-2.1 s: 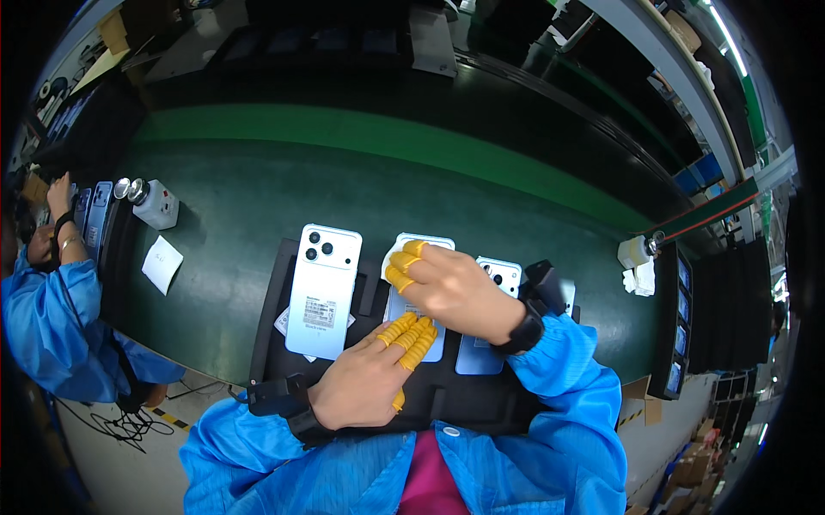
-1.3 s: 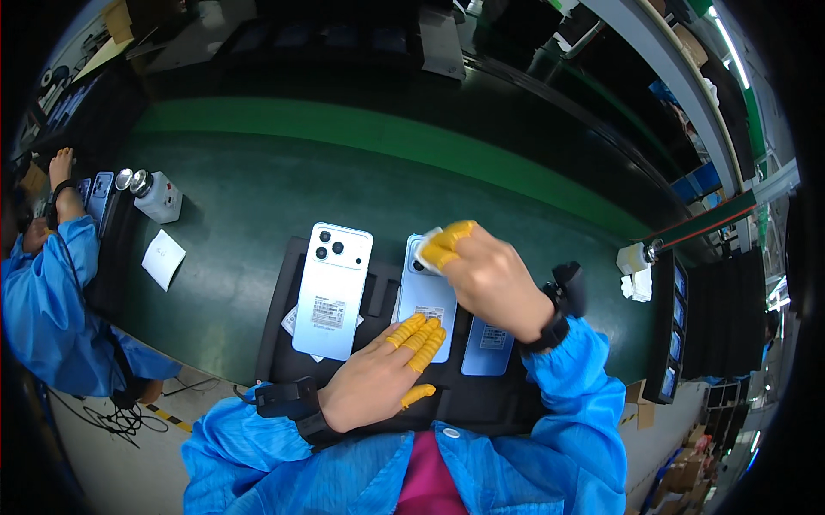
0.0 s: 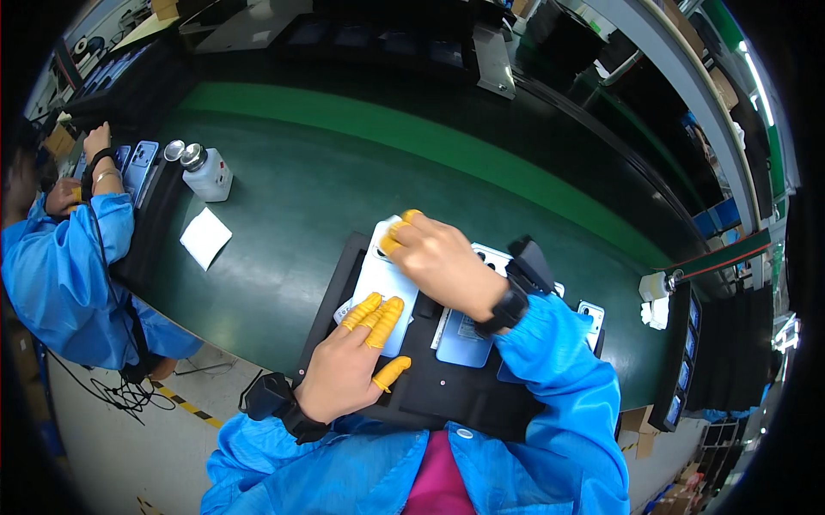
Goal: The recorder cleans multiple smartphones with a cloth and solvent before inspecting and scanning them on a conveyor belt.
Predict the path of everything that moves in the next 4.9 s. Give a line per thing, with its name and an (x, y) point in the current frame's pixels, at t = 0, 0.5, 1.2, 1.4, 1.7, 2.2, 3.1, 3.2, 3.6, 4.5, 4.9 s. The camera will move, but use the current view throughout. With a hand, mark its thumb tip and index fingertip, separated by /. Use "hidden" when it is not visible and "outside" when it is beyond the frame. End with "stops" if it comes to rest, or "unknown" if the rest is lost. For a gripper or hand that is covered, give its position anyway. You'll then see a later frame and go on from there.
small white cloth: (387, 232) (397, 258) (554, 278) (637, 314) (627, 338) stops
white cleaning cloth: hidden hidden hidden hidden (705, 103) (702, 96) (555, 351) (553, 357) (554, 376) (657, 270) (656, 273)
left hand: (403, 361)/(393, 307) (402, 360)/(395, 307) (377, 349)/(385, 299) (375, 343)/(385, 298) (367, 339)/(372, 297) (365, 340)/(372, 301) (559, 356)/(559, 338) (567, 357)/(564, 342) (573, 389)/(575, 370) (534, 387)/(554, 359) (521, 405)/(541, 378)
right hand: (406, 260)/(398, 250) (411, 285)/(405, 275) (567, 296)/(559, 287) (639, 322)/(636, 317) (628, 339)/(632, 323) (727, 119)/(720, 102) (590, 356)/(581, 335) (587, 365)/(579, 339) (595, 400)/(590, 335) (665, 287)/(665, 278) (667, 289)/(666, 279)

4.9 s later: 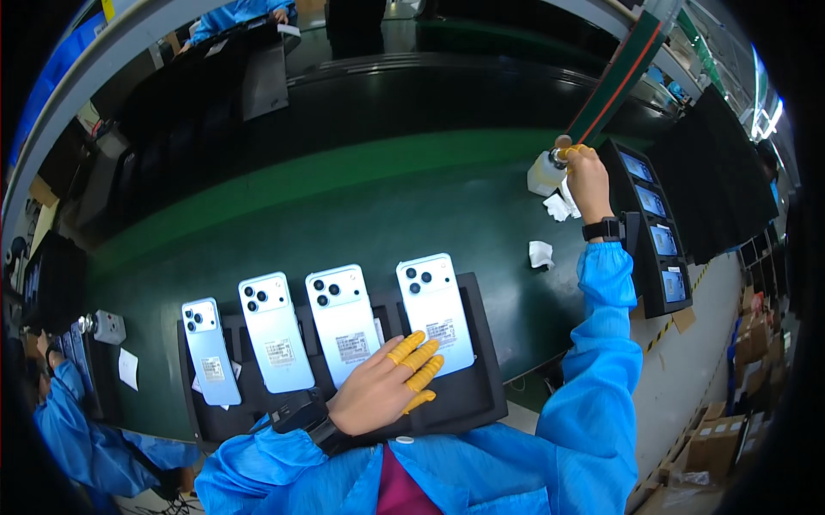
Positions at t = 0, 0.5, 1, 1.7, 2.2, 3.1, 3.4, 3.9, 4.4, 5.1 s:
white cleaning cloth: (558, 156) (410, 271) (447, 279) (438, 287) (445, 287) (338, 300) (378, 295) (280, 283) (287, 305) (222, 299)
left hand: (429, 397)/(436, 360) (436, 402)/(441, 363) (438, 401)/(440, 361) (438, 397)/(439, 361) (429, 400)/(438, 359) (359, 415)/(360, 371) (365, 419)/(363, 371) (321, 419)/(302, 370) (329, 421)/(308, 374) (281, 405)/(250, 362)
right hand: (574, 166)/(565, 156) (433, 297)/(415, 284) (460, 311)/(448, 296) (451, 314)/(442, 301) (460, 314)/(446, 298) (357, 324)/(342, 318) (385, 327)/(368, 316) (285, 299)/(274, 296) (289, 328)/(281, 324) (222, 321)/(214, 318)

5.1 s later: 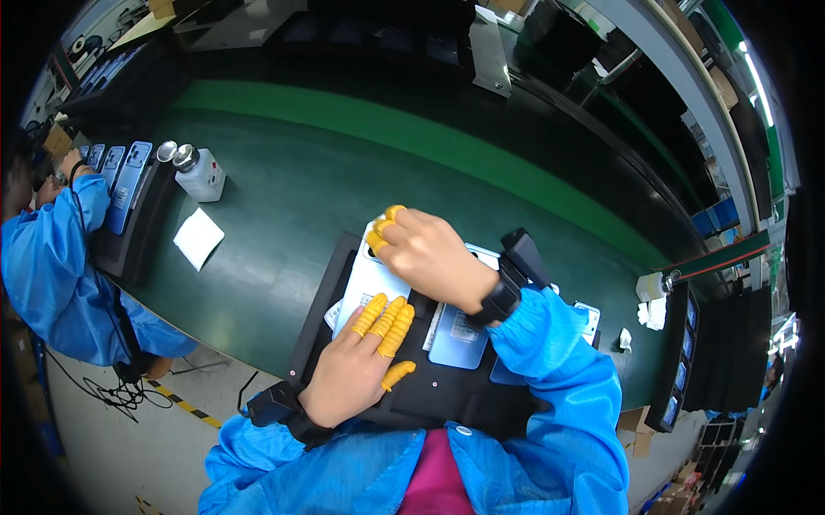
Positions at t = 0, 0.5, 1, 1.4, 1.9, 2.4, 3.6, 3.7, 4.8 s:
light blue smartphone: (375, 286) (375, 286) (375, 286) (375, 286) (382, 287) (430, 351) (416, 296) (415, 285) (377, 307)
light blue smartphone: (580, 337) (580, 337) (580, 337) (580, 337) (574, 349) (615, 384) (623, 352) (626, 353) (569, 387)
white cleaning cloth: (376, 227) (373, 255) (733, 110) (713, 101) hidden hidden hidden hidden hidden
left hand: (406, 368)/(405, 314) (407, 369)/(399, 322) (393, 366)/(399, 312) (389, 360)/(395, 313) (394, 265)/(383, 214) (420, 366)/(432, 292) (365, 253)/(418, 260) (369, 253)/(423, 263) (395, 282)/(354, 211)
right hand: (392, 256)/(383, 248) (388, 283)/(383, 275) (748, 145)/(743, 119) (723, 121)/(718, 107) (557, 312)/(590, 287) (573, 396)/(649, 350) (642, 322)/(620, 307) (643, 321)/(618, 309) (551, 366)/(587, 326)

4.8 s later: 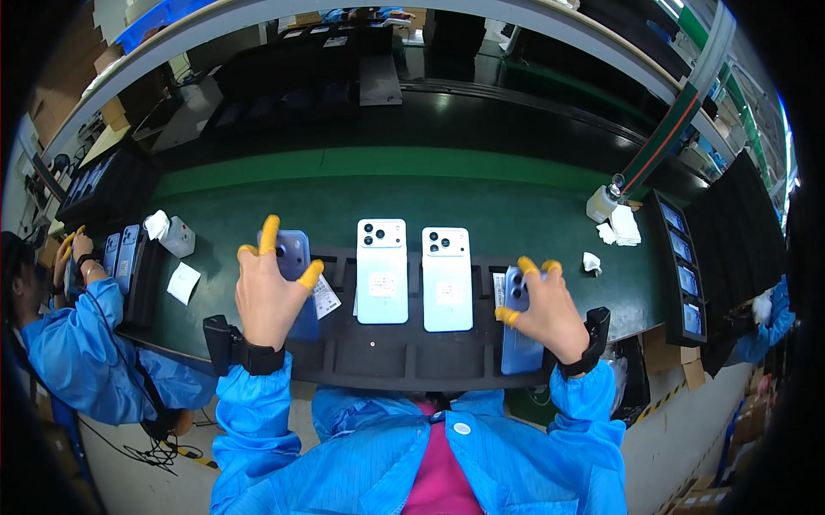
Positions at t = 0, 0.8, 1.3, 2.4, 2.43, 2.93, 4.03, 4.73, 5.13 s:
light blue smartphone: (298, 286) (299, 295) (302, 306) (302, 306) (302, 306) (302, 306) (302, 306) (503, 282) (648, 270)
light blue smartphone: (382, 270) (395, 272) (415, 277) (380, 262) (377, 256) (384, 244) (373, 323) (505, 320) (643, 326)
light blue smartphone: (447, 278) (465, 254) (459, 269) (493, 261) (500, 252) (516, 240) (446, 330) (555, 354) (655, 380)
light blue smartphone: (522, 321) (518, 329) (518, 329) (518, 329) (518, 329) (518, 329) (518, 329) (621, 370) (673, 420)
black foam tray: (406, 319) (406, 319) (406, 319) (406, 319) (406, 319) (406, 319) (406, 319) (528, 331) (643, 348)
left hand: (316, 269)/(271, 225) (414, 254)/(379, 200) (422, 303)/(419, 229) (322, 211)/(362, 223) (316, 213)/(364, 228) (343, 233)/(380, 235) (258, 313)/(243, 298) (407, 268)/(410, 244) (616, 246)/(610, 221)
right hand: (506, 312)/(529, 261) (453, 264)/(490, 183) (445, 305)/(468, 231) (525, 202)/(499, 203) (528, 199)/(501, 204) (534, 200)/(504, 215) (565, 319)/(580, 324) (603, 409)/(599, 394) (640, 471)/(640, 456)

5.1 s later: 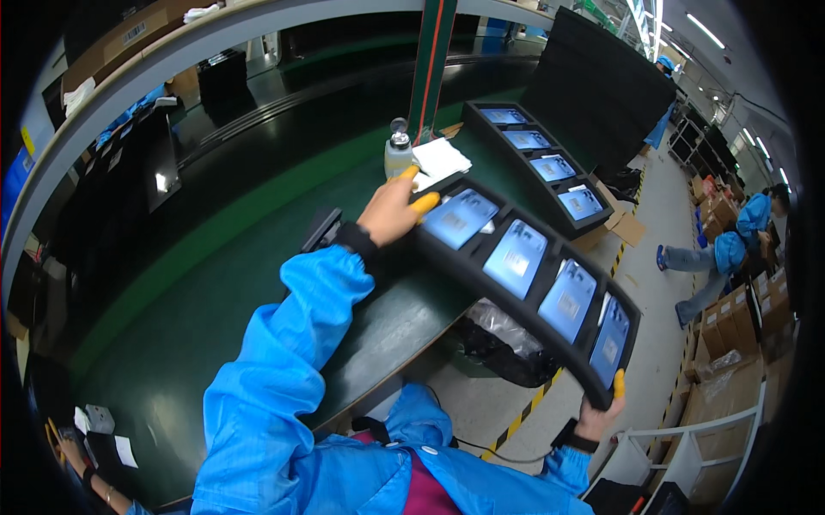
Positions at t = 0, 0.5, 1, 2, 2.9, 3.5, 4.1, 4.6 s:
light blue smartphone: (460, 218) (517, 98) (504, 110) stops
light blue smartphone: (516, 257) (548, 121) (531, 134) stops
light blue smartphone: (567, 300) (578, 149) (563, 161) (557, 165) stops
light blue smartphone: (610, 341) (608, 188) (595, 194) (585, 203) stops
black foam tray: (531, 277) (561, 144) (544, 153) stops
black foam tray: hidden hidden hidden (102, 243) (269, 323) (272, 363) (271, 392) (265, 388)
light blue smartphone: hidden hidden hidden hidden (189, 318) (186, 395) (200, 436) (196, 437)
light blue smartphone: hidden hidden hidden hidden (245, 319) (251, 371) (256, 404) (251, 406)
light blue smartphone: hidden hidden hidden hidden (315, 318) (325, 346) (315, 364) (312, 366)
left hand: (431, 198)/(415, 174) (284, 306)/(287, 270) (139, 420)/(135, 397) (140, 252)/(129, 228) (173, 322)/(149, 301) (165, 407)/(152, 399) (185, 453)/(175, 453) (181, 456)/(169, 453)
right hand: (621, 376)/(612, 361) (616, 210)/(611, 203) (611, 200)/(602, 196) (539, 249)/(551, 243) (409, 309)/(427, 297) (428, 311)/(434, 294) (395, 301)/(398, 284) (393, 305)/(397, 285)

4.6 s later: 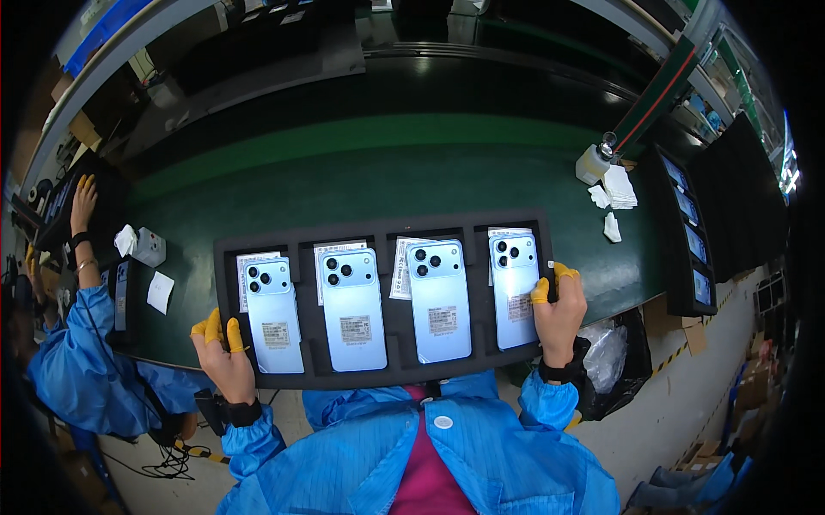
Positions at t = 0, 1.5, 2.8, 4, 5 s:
light blue smartphone: (275, 315) (279, 311) (272, 268) stops
light blue smartphone: (353, 309) (360, 309) (353, 265) (346, 267) (346, 267)
light blue smartphone: (440, 300) (441, 300) (421, 252) stops
light blue smartphone: (516, 290) (497, 247) (492, 235) stops
left hand: (232, 324)/(218, 315) (298, 259)/(278, 253) (353, 208)/(343, 201) (458, 342)/(469, 317) (440, 398)/(462, 372)
right hand: (542, 283)/(555, 268) (475, 217)/(489, 187) (399, 228)/(410, 191) (483, 294)/(482, 280) (421, 301)/(423, 280)

